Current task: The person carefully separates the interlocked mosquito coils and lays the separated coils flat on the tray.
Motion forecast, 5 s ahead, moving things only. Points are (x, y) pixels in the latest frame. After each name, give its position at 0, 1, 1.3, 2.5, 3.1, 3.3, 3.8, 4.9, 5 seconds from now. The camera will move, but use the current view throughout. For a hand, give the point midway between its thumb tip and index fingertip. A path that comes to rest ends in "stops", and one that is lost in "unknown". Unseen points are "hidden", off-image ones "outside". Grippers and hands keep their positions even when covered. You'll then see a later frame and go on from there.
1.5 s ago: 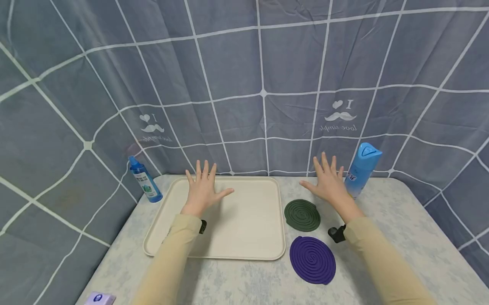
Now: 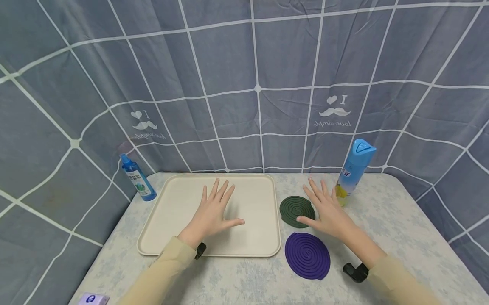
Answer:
purple mosquito coil: (307, 255) (307, 255) (307, 255) (306, 250) (285, 223) (279, 221) (277, 224) (272, 225) (269, 222)
purple mosquito coil: (307, 255) (307, 255) (307, 255) (306, 250) (287, 223) (281, 221) (279, 224) (274, 223) (272, 220)
left hand: (236, 204) (276, 249) (287, 252) (294, 245) (282, 216) (277, 213) (275, 217) (271, 216) (268, 213)
right hand: (299, 203) (304, 249) (306, 250) (307, 237) (292, 214) (287, 214) (287, 209) (281, 209) (281, 207)

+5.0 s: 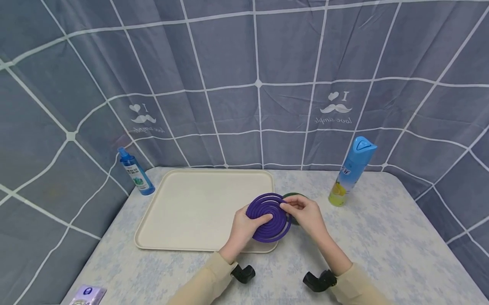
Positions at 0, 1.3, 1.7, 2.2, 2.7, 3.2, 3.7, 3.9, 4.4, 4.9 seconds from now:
purple mosquito coil: (267, 219) (267, 224) (267, 224) (261, 218) (264, 225) (262, 227) (253, 210) (253, 210) (258, 217) (262, 237)
purple mosquito coil: (270, 217) (269, 222) (270, 223) (264, 216) (266, 223) (264, 225) (256, 209) (256, 209) (262, 216) (265, 232)
left hand: (266, 210) (266, 215) (265, 215) (259, 209) (263, 218) (261, 220) (251, 204) (251, 204) (244, 202) (257, 215)
right hand: (279, 204) (272, 208) (271, 208) (272, 204) (267, 208) (263, 210) (267, 209) (266, 213) (272, 214) (269, 225)

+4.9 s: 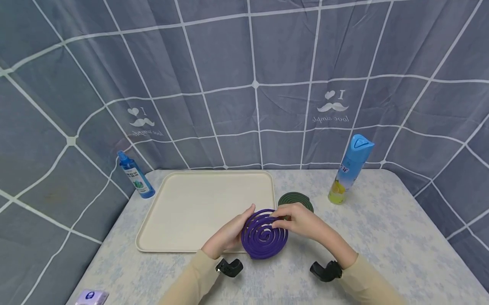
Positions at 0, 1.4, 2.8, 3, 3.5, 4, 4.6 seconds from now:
purple mosquito coil: (263, 236) (261, 224) (228, 216) (223, 220) (217, 224) stops
purple mosquito coil: (265, 231) (264, 223) (259, 210) (259, 211) (256, 215) (254, 218) (253, 224)
left hand: (257, 215) (244, 208) (210, 205) (207, 208) (202, 212) (203, 212) (214, 227)
right hand: (269, 225) (269, 209) (269, 206) (269, 206) (265, 209) (263, 210) (260, 215)

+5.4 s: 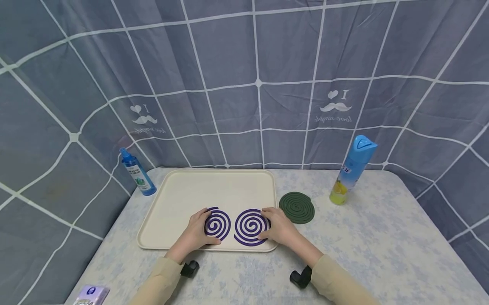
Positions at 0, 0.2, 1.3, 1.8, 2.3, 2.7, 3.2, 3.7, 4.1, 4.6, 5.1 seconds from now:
purple mosquito coil: (252, 227) (254, 227) (247, 218) stops
green interlocked mosquito coils: (296, 208) (296, 208) (296, 208) (297, 207) (297, 206) (295, 200) (281, 194) (273, 200) (272, 203) stops
left hand: (212, 228) (211, 228) (269, 203) (284, 209) (284, 206) (282, 193) (275, 192) (272, 195) (271, 201) (271, 204) (272, 208)
right hand: (257, 225) (257, 228) (298, 195) (300, 199) (299, 199) (299, 192) (287, 191) (286, 193) (288, 200) stops

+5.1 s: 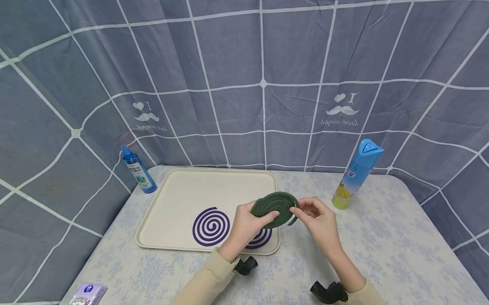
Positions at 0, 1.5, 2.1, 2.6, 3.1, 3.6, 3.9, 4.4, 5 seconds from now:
green interlocked mosquito coils: (275, 209) (274, 228) (270, 223) (271, 224) (271, 228) (271, 224) (272, 229) (272, 233) (270, 220)
left hand: (274, 211) (274, 227) (268, 212) (268, 214) (269, 217) (266, 218) (269, 224) (268, 224) (264, 215)
right hand: (292, 207) (286, 217) (285, 217) (285, 218) (282, 219) stops

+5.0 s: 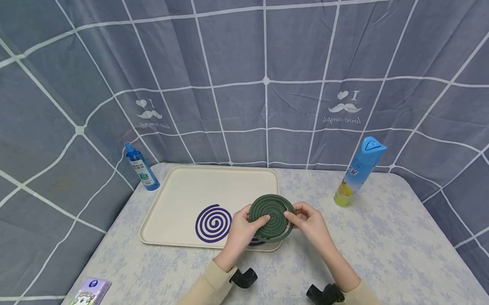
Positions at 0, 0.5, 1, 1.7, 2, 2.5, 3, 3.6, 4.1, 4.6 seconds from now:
green interlocked mosquito coils: (272, 218) (274, 229) (273, 228) (269, 222) (267, 219) (267, 225) (268, 220) (267, 221) (265, 219) (268, 230)
left hand: (267, 213) (270, 224) (267, 221) (264, 215) (262, 211) (265, 217) (266, 215) (265, 213) (263, 216) (266, 224)
right hand: (283, 214) (280, 217) (279, 212) (280, 209) (281, 212) (276, 214) (277, 210) (276, 210) (277, 211) (273, 217)

